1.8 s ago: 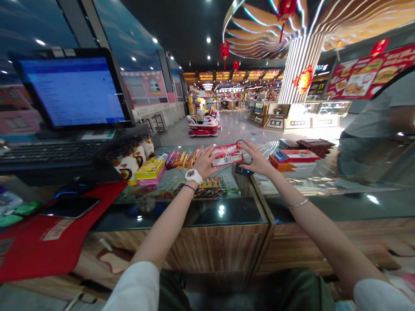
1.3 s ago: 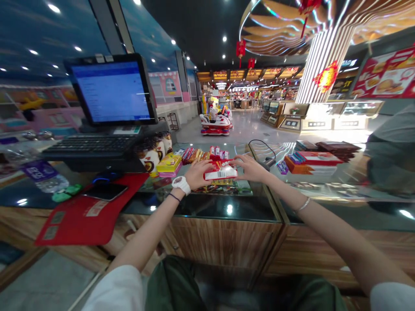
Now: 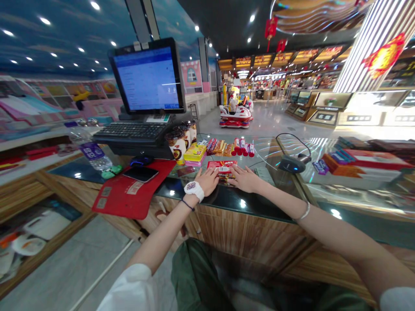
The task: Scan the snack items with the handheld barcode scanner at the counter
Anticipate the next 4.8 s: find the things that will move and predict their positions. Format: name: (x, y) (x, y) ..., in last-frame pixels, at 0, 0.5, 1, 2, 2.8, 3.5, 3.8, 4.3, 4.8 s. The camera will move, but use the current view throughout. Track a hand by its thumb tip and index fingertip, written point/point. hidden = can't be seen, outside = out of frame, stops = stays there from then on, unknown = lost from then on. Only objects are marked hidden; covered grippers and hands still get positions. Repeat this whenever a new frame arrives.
red and white snack box: (222, 168) (220, 161) (219, 160) (216, 155) stops
red and white snack box: (375, 159) (375, 159) (375, 159) (375, 159) (375, 159) (367, 150) (369, 149) (348, 138) (300, 139)
left hand: (218, 178)/(219, 170) (216, 170)/(217, 163) (216, 169)/(216, 161) (302, 175)/(306, 164) (355, 163)/(362, 147) (352, 162)/(353, 148) (353, 161)/(352, 147) (324, 154)/(324, 144) (284, 156)/(285, 137)
right hand: (226, 180)/(228, 170) (218, 169)/(224, 162) (220, 171)/(223, 161) (323, 172)/(317, 157) (383, 167)/(396, 150) (377, 162)/(380, 151) (382, 162)/(383, 149) (363, 151)/(358, 144) (314, 148)/(309, 143)

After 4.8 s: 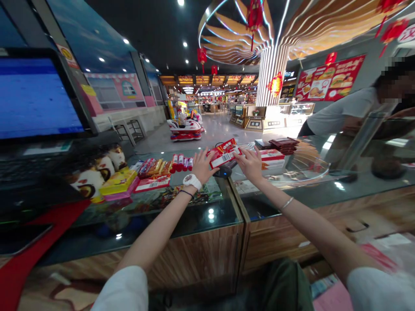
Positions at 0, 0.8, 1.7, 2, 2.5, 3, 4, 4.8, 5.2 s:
red and white snack box: (224, 153) (207, 156) (204, 153) (202, 154) (200, 155) (198, 154) (191, 154) (193, 152) (195, 153)
black handheld barcode scanner: (224, 172) (224, 172) (224, 172) (224, 170) (221, 172) (226, 148) (212, 161) (215, 169) (223, 170)
left hand: (217, 169)/(214, 152) (201, 166)/(206, 157) (196, 165)/(201, 155) (193, 166)/(198, 155) (192, 167)/(196, 157) (191, 166)/(194, 155) (186, 166)/(189, 154) (187, 165)/(190, 154) (191, 165)/(192, 154)
right hand: (236, 158)/(232, 154) (217, 162)/(211, 146) (233, 157)/(226, 144) (235, 172)/(221, 160) (230, 173)/(219, 167) (222, 160)/(221, 154) (214, 171)/(216, 163) (226, 170)/(214, 163) (234, 169)/(221, 164)

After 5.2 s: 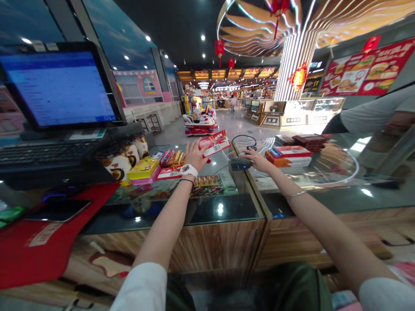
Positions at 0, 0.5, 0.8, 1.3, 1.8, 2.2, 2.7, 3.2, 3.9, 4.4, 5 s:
red and white snack box: (214, 143) (217, 145) (218, 146) (212, 145) (182, 165) (174, 177) (176, 174) (174, 175) (173, 175) (173, 175) (173, 168)
left hand: (208, 156)/(210, 145) (210, 158)/(212, 147) (212, 158)/(214, 147) (213, 159)/(209, 146) (186, 176)/(180, 166) (172, 189)/(172, 177) (168, 179)/(172, 175) (163, 181)/(168, 179) (169, 188)/(172, 183) (171, 187)/(172, 180) (173, 187)/(172, 177)
right hand: (252, 163)/(238, 158) (250, 165)/(238, 160) (249, 158)/(238, 150) (225, 166)/(219, 150) (196, 183)/(190, 165) (194, 179)/(185, 171) (192, 175)/(185, 173) (185, 178)/(183, 177) (189, 183)/(181, 179) (189, 183)/(183, 177) (190, 183)/(183, 172)

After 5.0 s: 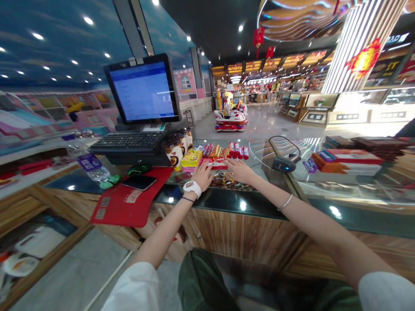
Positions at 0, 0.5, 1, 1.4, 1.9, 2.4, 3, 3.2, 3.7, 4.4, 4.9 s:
red and white snack box: (350, 155) (350, 155) (350, 155) (350, 155) (350, 155) (350, 147) (358, 148) (349, 147) (301, 143) (266, 139) (269, 142)
left hand: (214, 174)/(213, 165) (253, 173)/(253, 163) (309, 176)/(311, 165) (337, 165)/(343, 151) (340, 161)/(343, 147) (337, 162)/(340, 151) (332, 153)/(336, 154) (323, 160)/(329, 152) (288, 159)/(290, 143) (252, 150)/(258, 140) (254, 152)/(261, 141)
right hand: (228, 173)/(223, 162) (267, 170)/(262, 156) (324, 172)/(320, 156) (357, 165)/(364, 148) (356, 161)/(371, 145) (358, 162)/(362, 149) (379, 156)/(369, 152) (371, 154)/(359, 150) (321, 148)/(315, 145) (278, 148)/(272, 135) (280, 151)/(273, 137)

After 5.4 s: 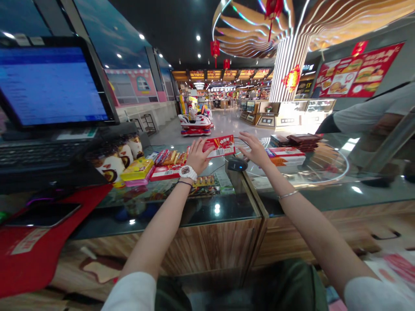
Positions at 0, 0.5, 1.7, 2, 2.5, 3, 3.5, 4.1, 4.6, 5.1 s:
red and white snack box: (219, 146) (214, 147) (210, 144) (207, 144) (203, 145) (204, 144) (205, 144) (210, 146) (211, 146) (213, 155)
black handheld barcode scanner: (237, 164) (237, 164) (242, 135) (231, 141) (223, 152) (222, 151) (225, 162) (237, 164) stops
left hand: (209, 158)/(214, 147) (205, 159)/(210, 148) (201, 157)/(205, 146) (199, 157)/(203, 146) (197, 158)/(200, 147) unknown
right hand: (240, 149)/(236, 140) (248, 166)/(235, 159) (241, 146)/(240, 144) (235, 150)/(236, 154) (228, 160)/(228, 158) (227, 161)/(226, 156) (236, 164)/(225, 156) (244, 165)/(235, 161) (246, 161)/(235, 153) (227, 165)/(221, 148)

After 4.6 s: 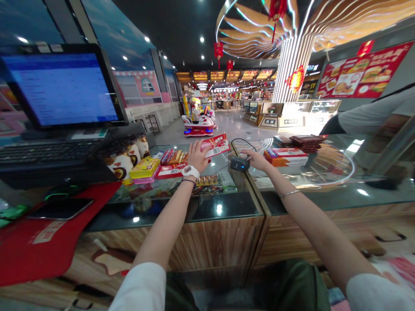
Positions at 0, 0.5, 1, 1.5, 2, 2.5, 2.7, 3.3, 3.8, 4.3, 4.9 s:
red and white snack box: (215, 146) (217, 154) (188, 167) (180, 173) (179, 174) (171, 173) (173, 173) (174, 168) stops
left hand: (208, 158)/(212, 147) (206, 166)/(213, 156) (179, 179)/(184, 162) (174, 181)/(175, 169) (174, 183)/(177, 172) (173, 189)/(175, 178) (173, 189)/(174, 178) (176, 188)/(175, 176) (177, 185)/(174, 172) (217, 178)/(216, 165) (273, 174)/(275, 163)
right hand: (248, 161)/(238, 153) (230, 164)/(225, 148) (203, 176)/(196, 163) (190, 180)/(185, 168) (190, 179)/(188, 174) (187, 178)/(185, 173) (191, 179)/(187, 175) (192, 181)/(185, 174) (191, 179)/(184, 166) (231, 175)/(225, 162) (289, 168)/(287, 156)

